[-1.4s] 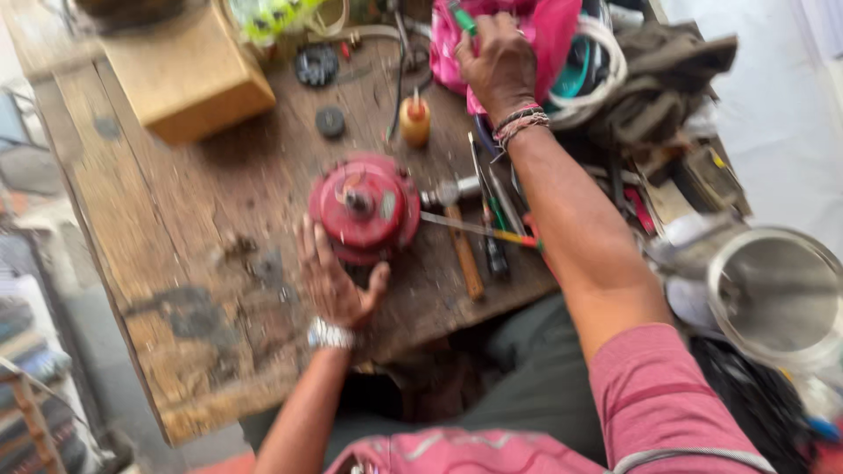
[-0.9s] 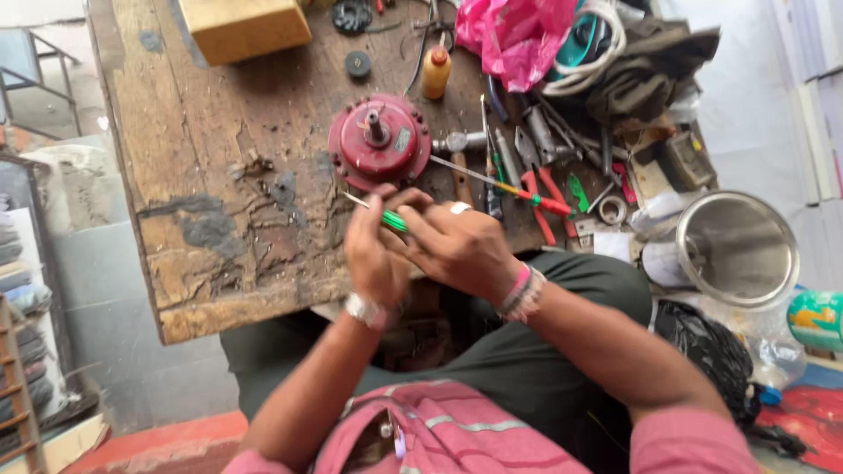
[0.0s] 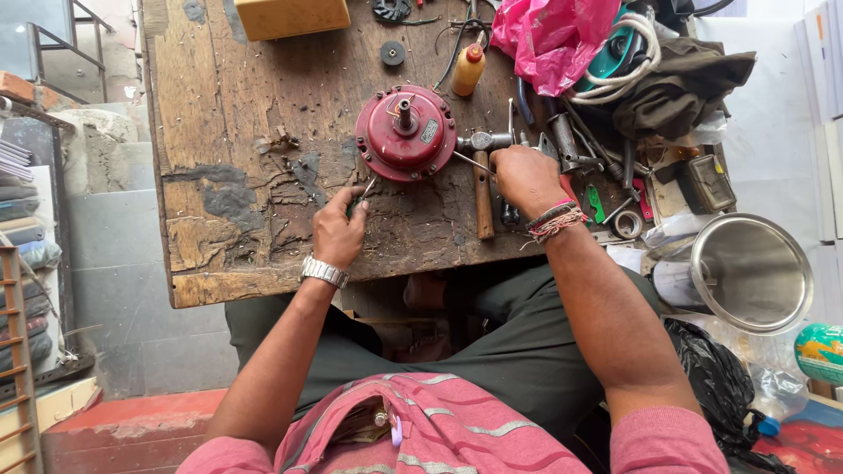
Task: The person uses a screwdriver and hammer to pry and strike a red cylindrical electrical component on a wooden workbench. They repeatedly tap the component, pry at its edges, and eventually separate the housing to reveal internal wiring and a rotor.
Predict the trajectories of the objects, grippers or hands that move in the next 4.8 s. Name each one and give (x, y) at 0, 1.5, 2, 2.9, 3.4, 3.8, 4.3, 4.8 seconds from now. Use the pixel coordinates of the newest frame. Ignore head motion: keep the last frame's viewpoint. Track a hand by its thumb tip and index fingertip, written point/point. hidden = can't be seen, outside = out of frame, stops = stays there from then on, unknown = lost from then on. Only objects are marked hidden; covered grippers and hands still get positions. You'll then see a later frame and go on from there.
small green-handled screwdriver: (358, 200) (371, 211) (356, 186) (329, 142) (329, 133) (329, 137) (329, 126) (332, 130)
long screwdriver with red and green handle: (491, 171) (533, 194) (533, 194) (517, 190) (560, 172) (541, 182) (539, 183) (547, 165)
left hand: (363, 203)/(361, 191) (381, 206)/(377, 197) (384, 176)/(380, 180) (340, 146)/(337, 137) (340, 139)/(341, 130) (339, 142)/(345, 135) (337, 133)/(344, 130) (348, 142)/(344, 142)
right hand: (495, 179)/(495, 168) (384, 119)/(386, 95) (382, 112)/(382, 90) (492, 190)/(496, 178) (503, 162)/(502, 151) (488, 174)/(487, 162) (486, 174)/(485, 166) (472, 161)/(472, 164)

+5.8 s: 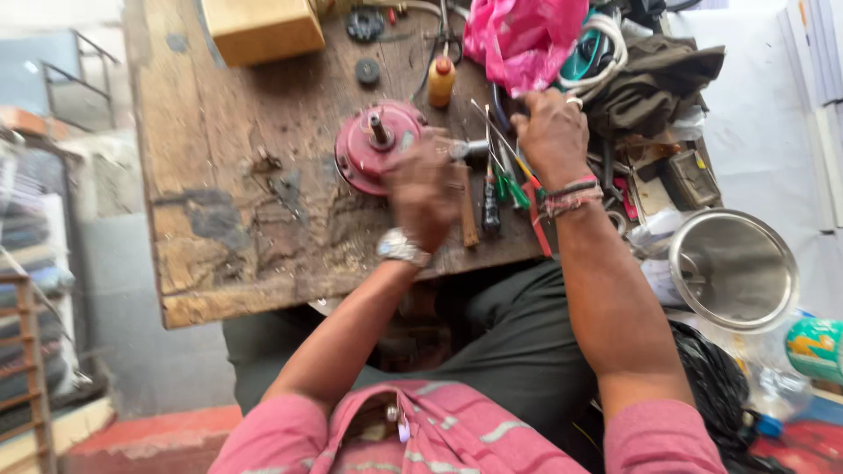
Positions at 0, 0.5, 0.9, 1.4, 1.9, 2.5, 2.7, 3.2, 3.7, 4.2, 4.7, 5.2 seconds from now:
red motor cover with shaft and copper windings: (382, 146) (393, 139) (279, 108) (304, 178) (381, 166) (369, 166) (371, 166) (394, 162) stops
dark motor housing half with brass-coloured ring: hidden hidden (387, 149) (377, 97) (370, 67) stops
left hand: (457, 173)/(448, 142) (381, 104)/(372, 109) (233, 114)/(254, 85) (273, 170)/(296, 154) (343, 148)/(356, 148) (323, 135)/(339, 120) (333, 138)/(357, 122) (378, 130)/(388, 113) (387, 139)/(394, 121) (387, 136)/(394, 117) (391, 138)/(391, 122) (396, 139)/(393, 123)
right hand: (511, 116)/(520, 101) (465, 153)/(472, 138) (425, 214)/(423, 210) (436, 195)/(391, 182) (443, 152)/(436, 142) (450, 152)/(448, 144) (460, 159)/(454, 138) (397, 209)/(413, 139) (397, 182)/(425, 131) (428, 178)/(439, 216) (414, 185)/(425, 167) (415, 166)/(432, 195)

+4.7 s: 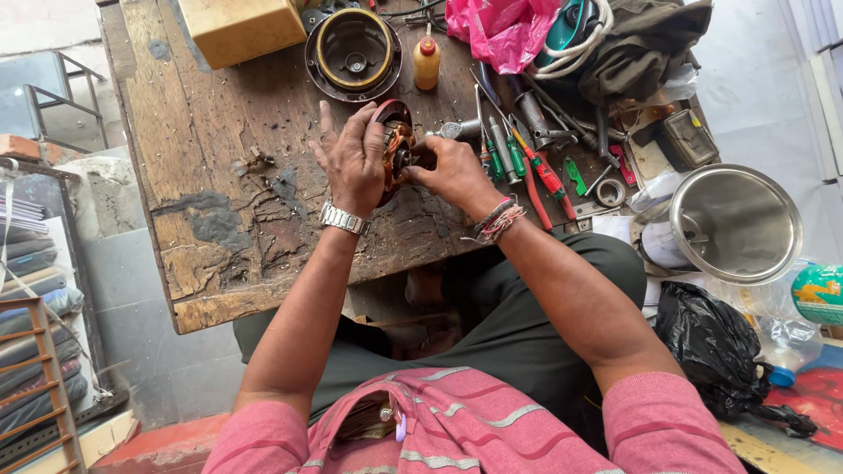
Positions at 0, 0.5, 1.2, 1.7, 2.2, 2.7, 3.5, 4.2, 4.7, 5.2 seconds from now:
red motor cover with shaft and copper windings: (393, 150) (391, 149) (396, 149) (392, 163) (374, 170) (376, 163) (388, 172) (386, 174) (385, 168) (387, 165)
left hand: (380, 126)/(379, 110) (386, 126)/(381, 111) (392, 127)/(388, 107) (366, 132)/(378, 113) (350, 135)/(348, 98) (360, 113)/(352, 82) (382, 133)/(373, 111) (380, 137)/(368, 107) (370, 123)/(362, 101) (372, 119)/(365, 99)
right hand: (408, 171)/(418, 153) (407, 153)/(428, 180) (436, 119)/(440, 100) (411, 185)/(406, 162) (416, 178)/(405, 140) (398, 155)/(397, 146) (413, 141)/(411, 151) (507, 120)/(524, 106) (544, 198)/(562, 181) (552, 177)/(567, 163)

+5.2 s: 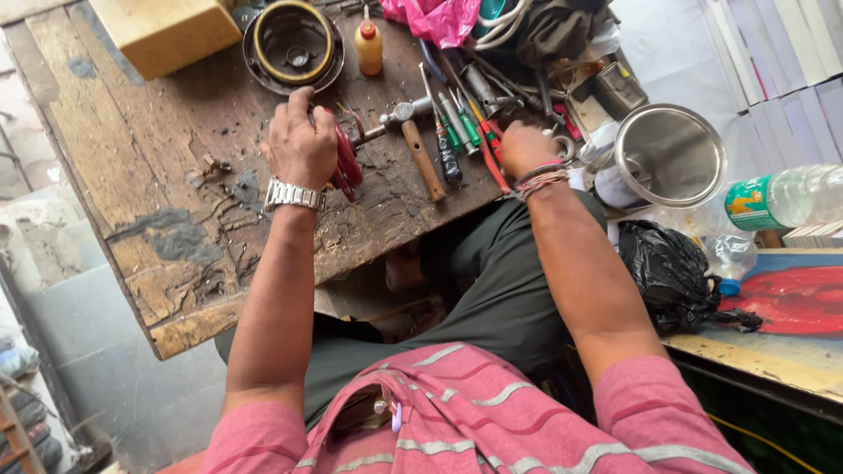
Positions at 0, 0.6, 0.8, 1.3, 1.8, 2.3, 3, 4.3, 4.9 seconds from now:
red motor cover with shaft and copper windings: (344, 155) (341, 156) (344, 156) (348, 152) (363, 161) (366, 162) (358, 157) (341, 162) (357, 161)
long screwdriver with red and green handle: (483, 124) (463, 109) (476, 129) stops
red-handled pliers: (490, 146) (486, 125) (492, 78) (464, 94) (409, 138) (398, 144) (407, 92) (420, 71) (420, 71)
ball-peen hammer with wooden handle: (416, 146) (416, 146) (416, 146) (416, 146) (416, 146) (416, 146) (416, 146) (409, 145) (399, 122)
left hand: (321, 110)/(310, 93) (316, 105)/(307, 88) (316, 104)/(306, 87) (320, 102)/(309, 86) (334, 110)/(313, 89) (340, 113)/(295, 82) (342, 117)/(326, 93) (318, 124)/(309, 100) (356, 156)/(313, 120)
right hand: (503, 145)/(515, 130) (490, 128)/(516, 111) (500, 86)/(524, 82) (473, 130)/(460, 105) (426, 158)/(422, 137) (412, 168)/(423, 161) (436, 124)/(420, 93) (398, 127)/(405, 127) (413, 139)/(413, 95)

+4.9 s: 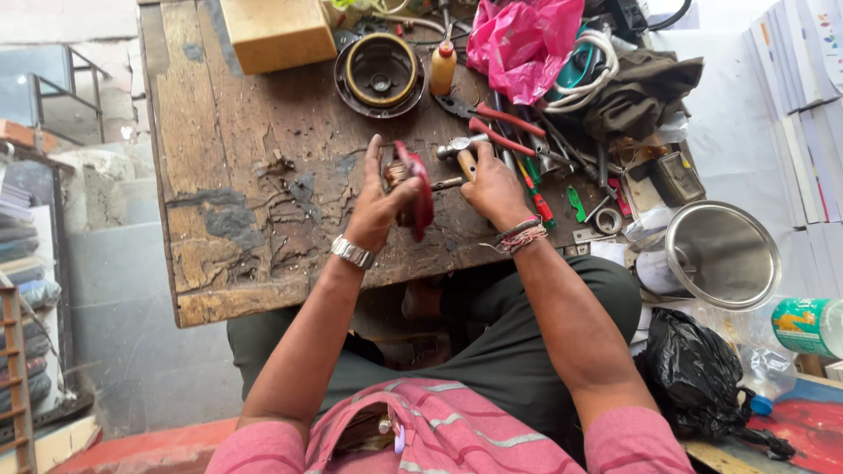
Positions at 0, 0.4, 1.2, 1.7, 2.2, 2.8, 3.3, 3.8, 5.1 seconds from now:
red motor cover with shaft and copper windings: (412, 190) (418, 195) (382, 205) (361, 206) (369, 146) (383, 128) (378, 125) (378, 136) (383, 132)
ball-peen hammer with wooden handle: (469, 166) (467, 165) (439, 183) (469, 142) (512, 131) (489, 147) (452, 158) (463, 158) (466, 151)
left hand: (413, 185)/(381, 143) (431, 204)/(394, 154) (365, 209)/(361, 169) (315, 188)/(355, 156) (312, 140)/(375, 107) (320, 116)/(393, 87) (313, 112)/(381, 83) stops
right hand: (468, 181)/(478, 141) (465, 182)/(464, 158) (431, 192)/(416, 172) (437, 168)/(448, 121) (489, 179)/(492, 157) (481, 197)/(485, 184) (448, 196)/(451, 189) (464, 197)/(468, 194) (471, 193)/(466, 190)

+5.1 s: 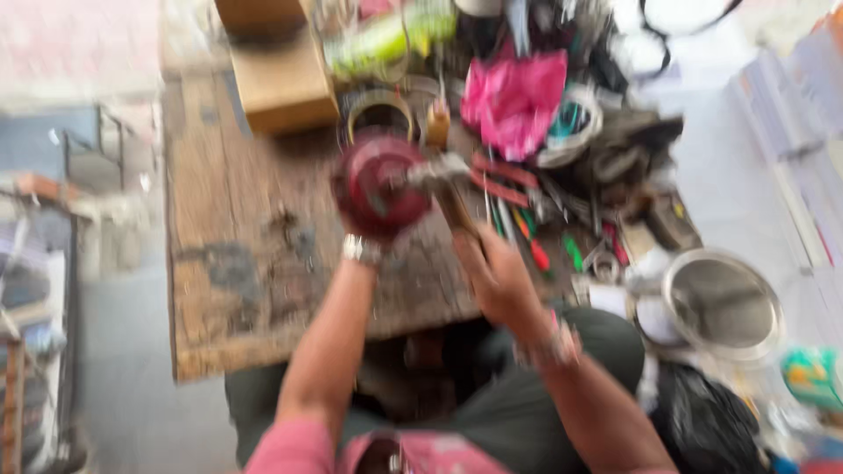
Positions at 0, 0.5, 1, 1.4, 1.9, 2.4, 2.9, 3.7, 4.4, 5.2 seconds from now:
ball-peen hammer with wooden handle: (454, 209) (563, 211) (613, 295) (572, 245) (456, 199) (534, 201) (491, 195) (443, 202) (440, 199) (503, 180)
left hand: (316, 171)/(381, 138) (316, 166)/(380, 132) (312, 165)/(373, 129) (313, 165)/(373, 129) (317, 168)/(375, 138) (320, 170)/(378, 140) (319, 169)/(375, 139) (321, 169)/(372, 141) (319, 169)/(365, 141) (370, 186)/(362, 168)
right hand: (465, 245)/(460, 241) (511, 278)/(507, 274) (508, 291)/(480, 263) (500, 276)/(480, 255) (469, 233)/(459, 240) (521, 235)/(491, 239) (507, 256)/(494, 254) (452, 238)/(458, 260) (446, 235)/(449, 253) (494, 203)/(492, 223)

